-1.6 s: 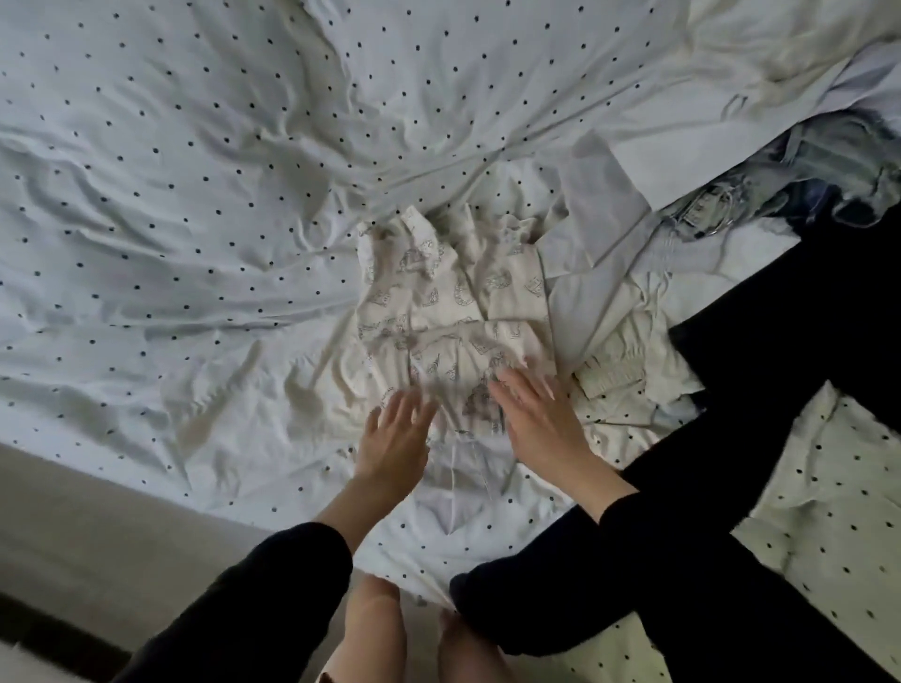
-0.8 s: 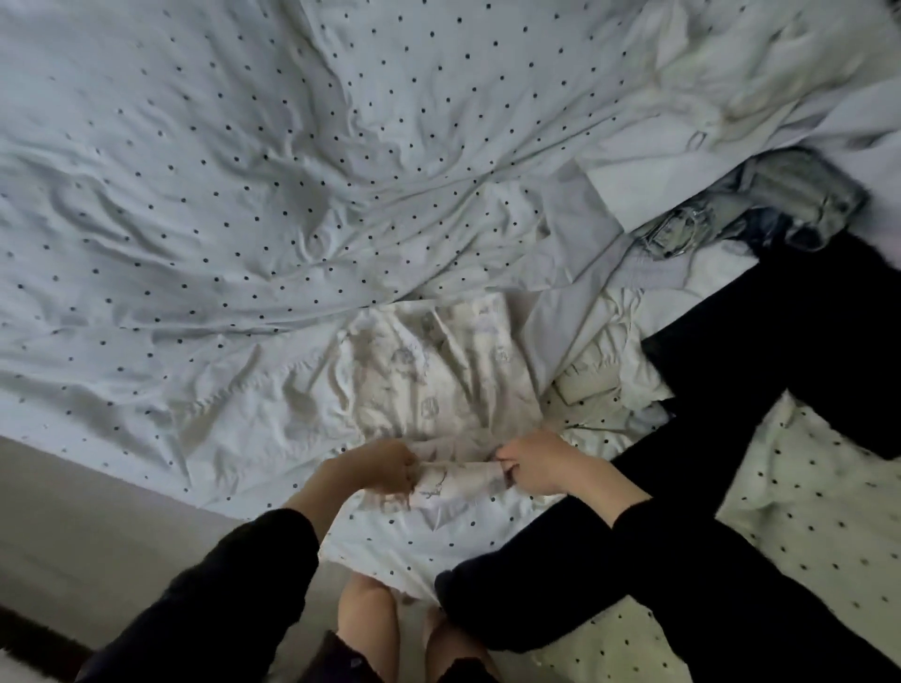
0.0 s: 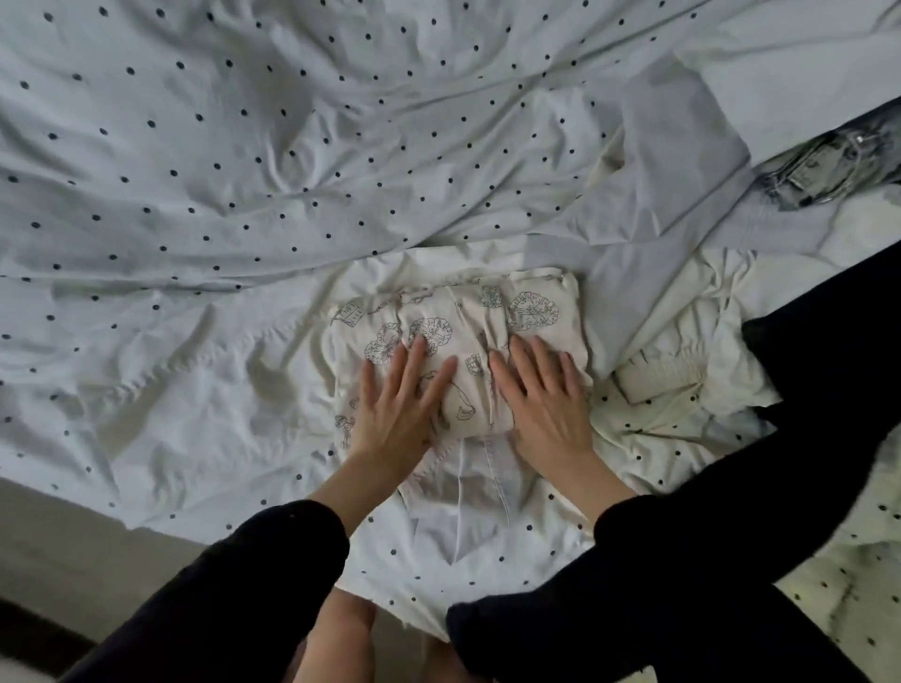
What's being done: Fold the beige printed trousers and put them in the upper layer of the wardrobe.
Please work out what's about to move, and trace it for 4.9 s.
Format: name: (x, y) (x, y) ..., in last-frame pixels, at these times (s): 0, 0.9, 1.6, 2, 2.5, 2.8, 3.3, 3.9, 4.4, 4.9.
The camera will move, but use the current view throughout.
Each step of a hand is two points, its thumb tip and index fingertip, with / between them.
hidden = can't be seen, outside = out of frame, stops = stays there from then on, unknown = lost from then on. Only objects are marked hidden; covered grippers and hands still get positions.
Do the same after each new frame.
beige printed trousers: (458, 355) (190, 478) hidden hidden hidden hidden hidden hidden hidden hidden
left hand: (429, 446)/(445, 356) (52, 449)/(103, 460) unknown
right hand: (517, 443)/(498, 355) (84, 554)/(144, 424) unknown

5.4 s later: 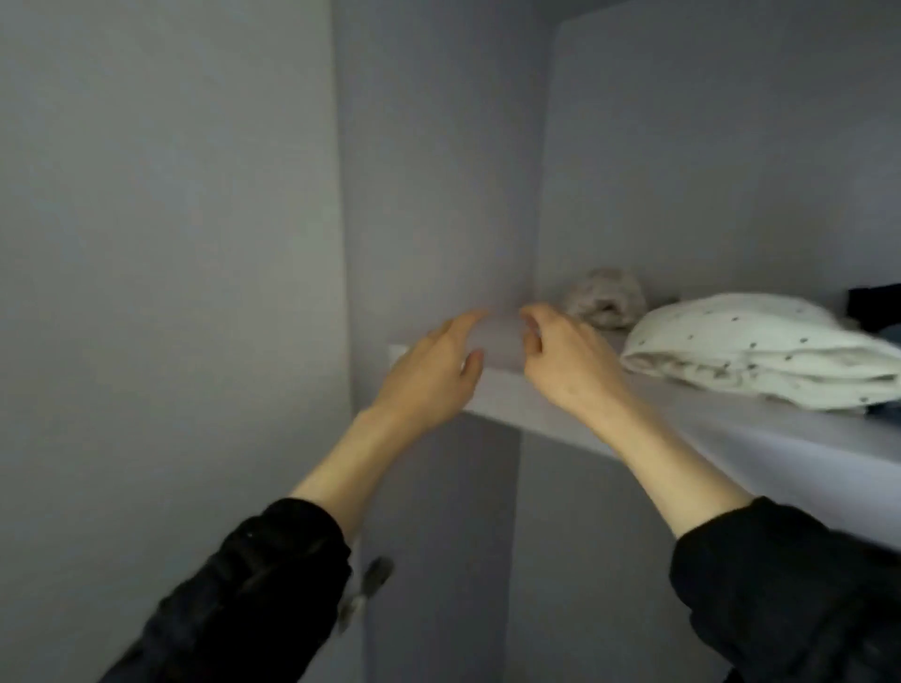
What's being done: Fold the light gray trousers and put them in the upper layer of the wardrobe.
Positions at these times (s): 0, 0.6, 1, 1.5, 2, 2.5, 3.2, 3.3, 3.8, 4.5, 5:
right hand: (527, 332)/(519, 311) outside unknown

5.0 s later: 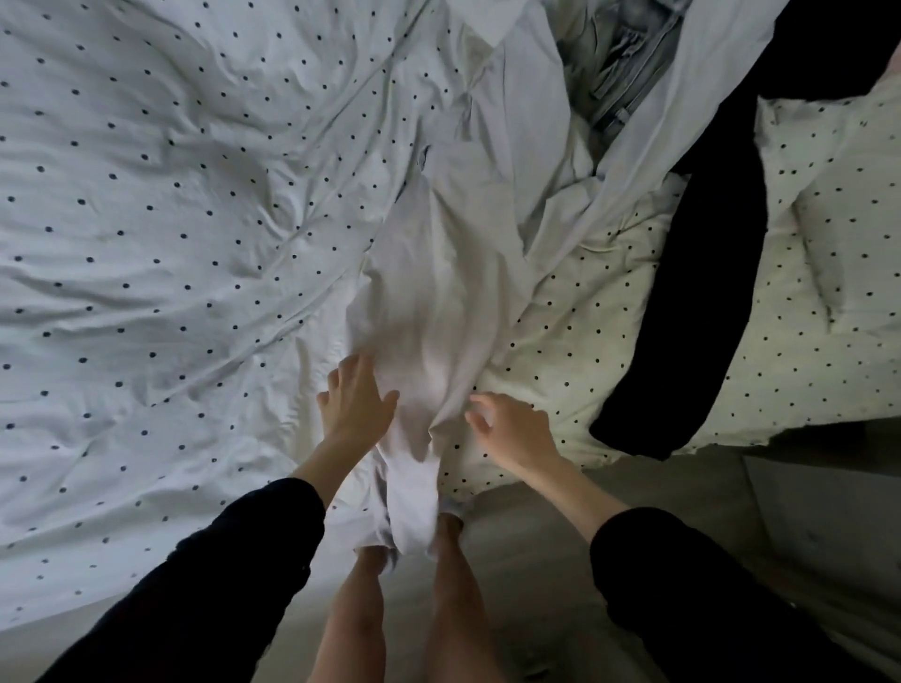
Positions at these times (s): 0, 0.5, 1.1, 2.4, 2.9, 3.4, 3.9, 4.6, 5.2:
light gray trousers: (443, 289) (418, 277) (382, 325) (394, 346) (394, 351) (391, 361) (393, 342) (258, 80) (216, 28)
left hand: (394, 389)/(369, 347) (298, 409)/(313, 405) (295, 360)/(275, 384) (371, 264)/(379, 206) (357, 268)/(391, 221) (314, 293)/(359, 260) (301, 270)/(282, 260) unknown
right hand: (467, 406)/(467, 397) (459, 318)/(470, 273) (422, 384)/(442, 342) (445, 298)/(442, 309) (435, 311)/(442, 314) (425, 233)/(434, 218) (467, 176)/(472, 176) unknown

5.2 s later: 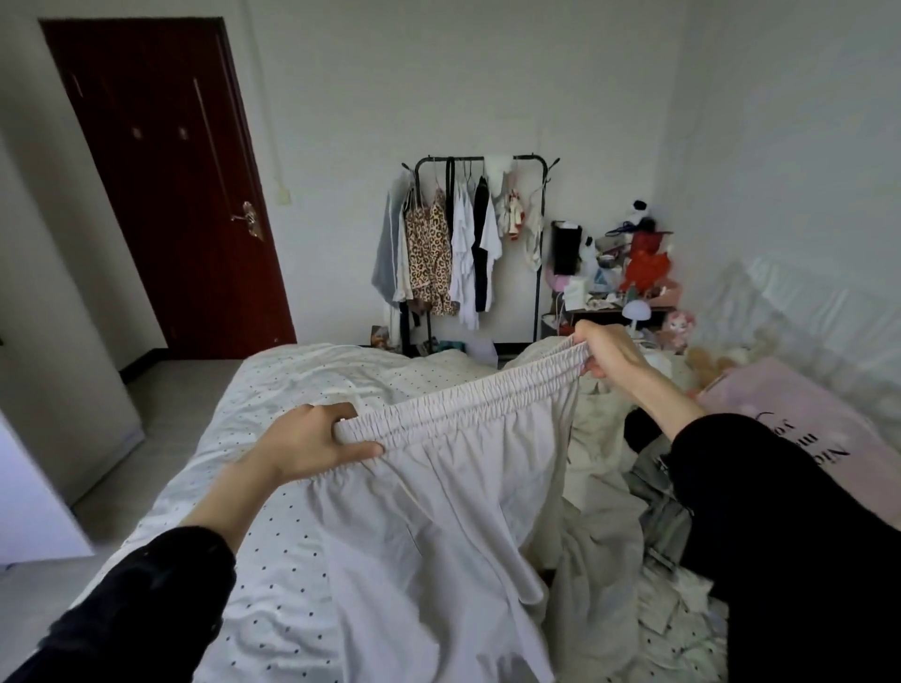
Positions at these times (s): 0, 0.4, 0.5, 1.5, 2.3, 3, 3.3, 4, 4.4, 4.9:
light gray trousers: (450, 528) (442, 545) (445, 548) (425, 582) (433, 547) (484, 495) (436, 479) (420, 529) (442, 499) (446, 253)
left hand: (385, 443)/(358, 419) (359, 465)/(351, 442) (361, 463)/(355, 450) (340, 483)/(320, 477) (314, 429)/(339, 420) (407, 342)/(436, 341) (320, 370)/(315, 368) (430, 389)/(424, 395) (427, 392)/(408, 313) (437, 77)/(402, 50)
right hand: (579, 342)/(585, 348) (564, 394)/(566, 401) (575, 401)/(565, 402) (569, 450)/(556, 454) (563, 365)/(544, 362) (497, 329)/(479, 324) (587, 332)/(589, 339) (442, 428)/(436, 409) (484, 386)/(464, 353) (508, 59)/(490, 15)

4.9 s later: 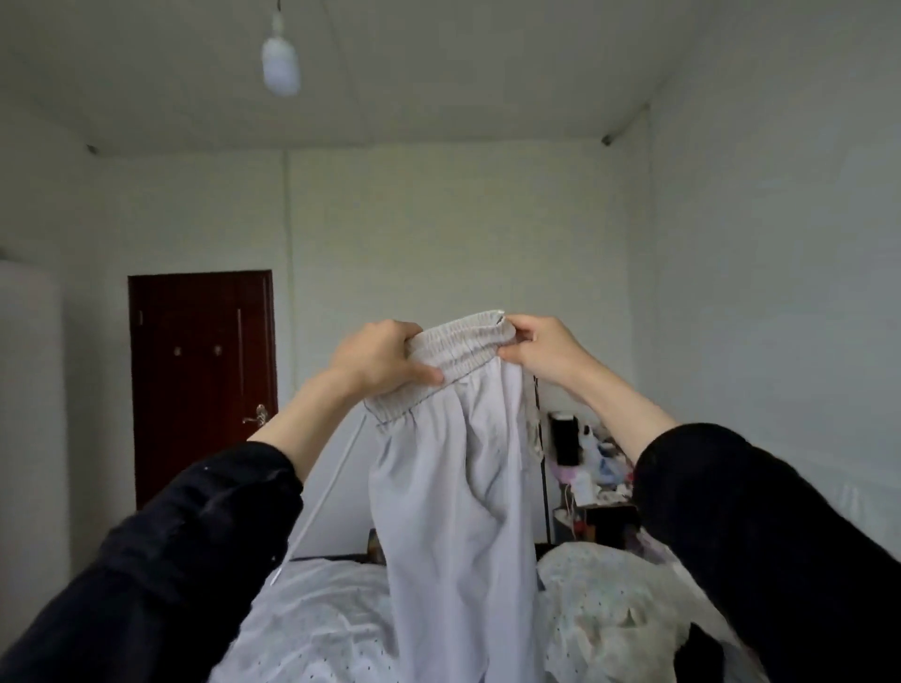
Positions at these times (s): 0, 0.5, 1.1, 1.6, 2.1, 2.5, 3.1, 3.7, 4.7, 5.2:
light gray trousers: (458, 514) (483, 366) (506, 309) (533, 528) outside outside outside outside outside outside
left hand: (447, 380)/(420, 360) (415, 206)/(418, 220) (423, 123)/(414, 151) (468, 375)/(459, 378) (245, 631)/(248, 623) outside outside outside outside outside
right hand: (498, 361)/(483, 333) (551, 177)/(536, 147) (565, 108)/(558, 79) (540, 332)/(532, 315) (324, 529)/(321, 507) outside outside outside outside outside

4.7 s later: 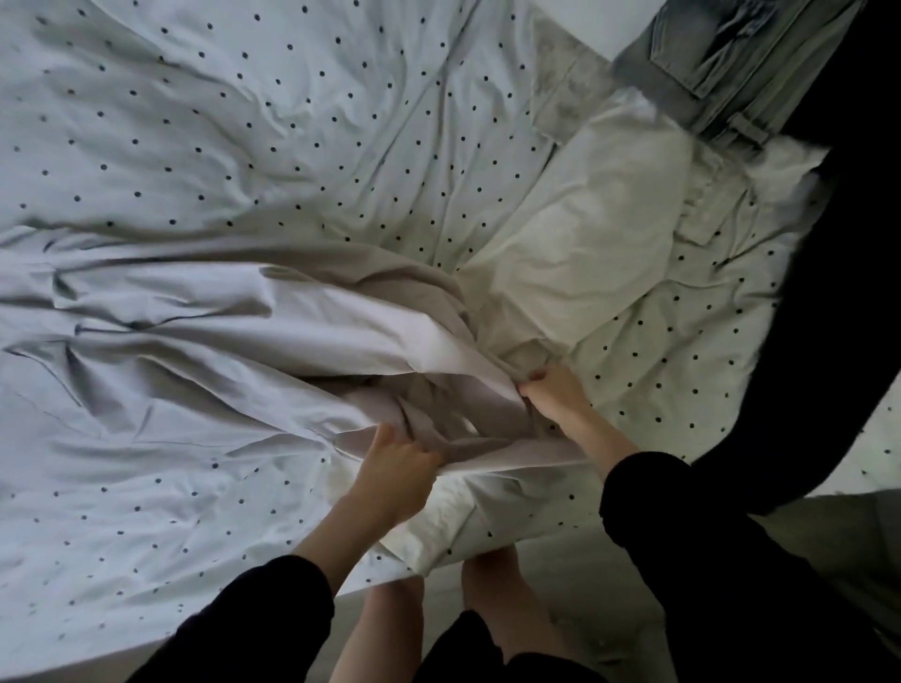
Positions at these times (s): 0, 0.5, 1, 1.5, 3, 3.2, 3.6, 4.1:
light gray trousers: (239, 359) (267, 348) (273, 349) (276, 352) (236, 345) (191, 345) (142, 357) (89, 355)
left hand: (424, 476)/(438, 462) (477, 421)/(490, 410) (480, 445)/(479, 445) (462, 389)/(464, 367) (104, 351)/(154, 302) (83, 338)/(82, 327) (31, 330)/(33, 326) outside
right hand: (518, 384)/(522, 392) (628, 249)/(631, 245) (573, 270)/(586, 251) (567, 442)/(576, 415) (308, 303)/(320, 290) (187, 292)/(206, 281) (162, 321)/(178, 295) (122, 254)/(146, 251)

